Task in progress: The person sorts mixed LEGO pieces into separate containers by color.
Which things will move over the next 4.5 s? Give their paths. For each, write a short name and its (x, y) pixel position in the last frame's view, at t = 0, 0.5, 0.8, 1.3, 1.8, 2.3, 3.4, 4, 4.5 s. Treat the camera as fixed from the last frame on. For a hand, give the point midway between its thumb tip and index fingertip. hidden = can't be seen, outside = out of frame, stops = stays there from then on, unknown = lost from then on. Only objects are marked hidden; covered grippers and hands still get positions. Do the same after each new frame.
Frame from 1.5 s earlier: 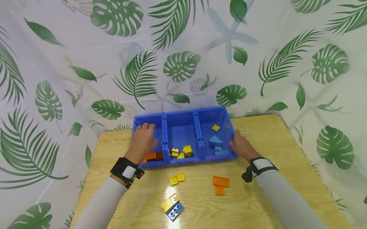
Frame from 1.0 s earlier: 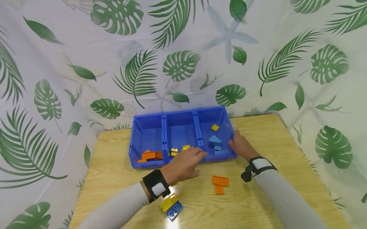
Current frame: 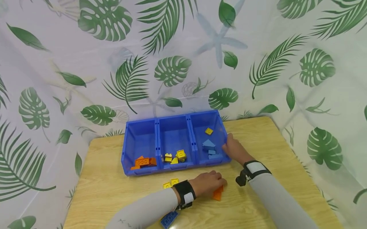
long orange LEGO brick: (220, 189) (218, 189) (211, 186) (189, 176) (152, 145) (145, 144) (147, 158) (145, 158) (143, 159)
left hand: (223, 182) (218, 183) (214, 180) (194, 170) (162, 144) (155, 144) (157, 152) (170, 160) (184, 208)

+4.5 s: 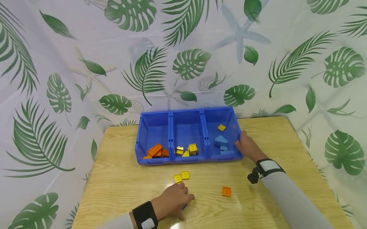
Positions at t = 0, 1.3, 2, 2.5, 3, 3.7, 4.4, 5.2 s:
dark blue LEGO brick: (185, 206) (217, 169) hidden hidden hidden hidden (217, 149) (217, 149)
left hand: (194, 200) (222, 171) (236, 142) (233, 142) (231, 144) (230, 145) (239, 166) (237, 195)

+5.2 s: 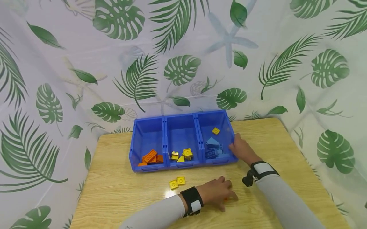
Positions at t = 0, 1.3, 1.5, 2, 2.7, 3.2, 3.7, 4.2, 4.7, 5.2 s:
square orange LEGO piece: (228, 197) (166, 152) (156, 145) (152, 154) hidden hidden hidden hidden hidden hidden
yellow LEGO brick: (164, 208) (164, 208) (164, 208) (164, 208) (164, 208) (164, 208) (166, 206) (167, 198) (179, 155) hidden
left hand: (233, 198) (176, 154) (167, 148) (162, 152) (165, 152) (177, 185) (174, 201) (175, 192) (187, 154) (187, 148)

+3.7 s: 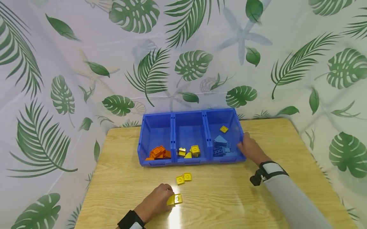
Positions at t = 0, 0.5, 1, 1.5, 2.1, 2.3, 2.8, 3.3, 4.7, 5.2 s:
yellow LEGO brick: (170, 200) (172, 191) (186, 150) hidden hidden hidden hidden (181, 154) stops
square yellow LEGO piece: (178, 198) (178, 198) (178, 198) (178, 198) (178, 198) (178, 198) (178, 198) (178, 198) (183, 188) hidden
left hand: (179, 195) (180, 187) (193, 150) (194, 144) (195, 144) (195, 145) (198, 146) (200, 169) (188, 182) (195, 142)

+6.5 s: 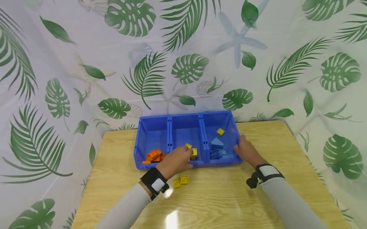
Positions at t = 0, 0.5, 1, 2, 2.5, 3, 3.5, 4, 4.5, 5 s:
square yellow LEGO piece: (177, 183) (177, 183) (177, 181) (184, 159) hidden hidden hidden hidden hidden (184, 149)
left hand: (197, 156) (188, 175) (185, 176) (191, 157) (196, 144) (191, 142) (193, 145) (194, 147) (198, 149) (198, 170)

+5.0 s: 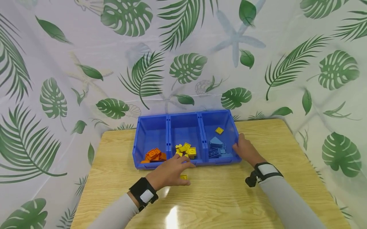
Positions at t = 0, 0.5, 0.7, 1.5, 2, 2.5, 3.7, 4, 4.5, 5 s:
square yellow LEGO piece: (183, 178) (184, 180) (185, 180) (187, 183) (190, 167) hidden hidden hidden hidden hidden
left hand: (197, 170) (195, 175) (194, 176) (193, 178) (197, 164) (196, 143) (193, 147) (194, 143) (213, 129) (223, 125)

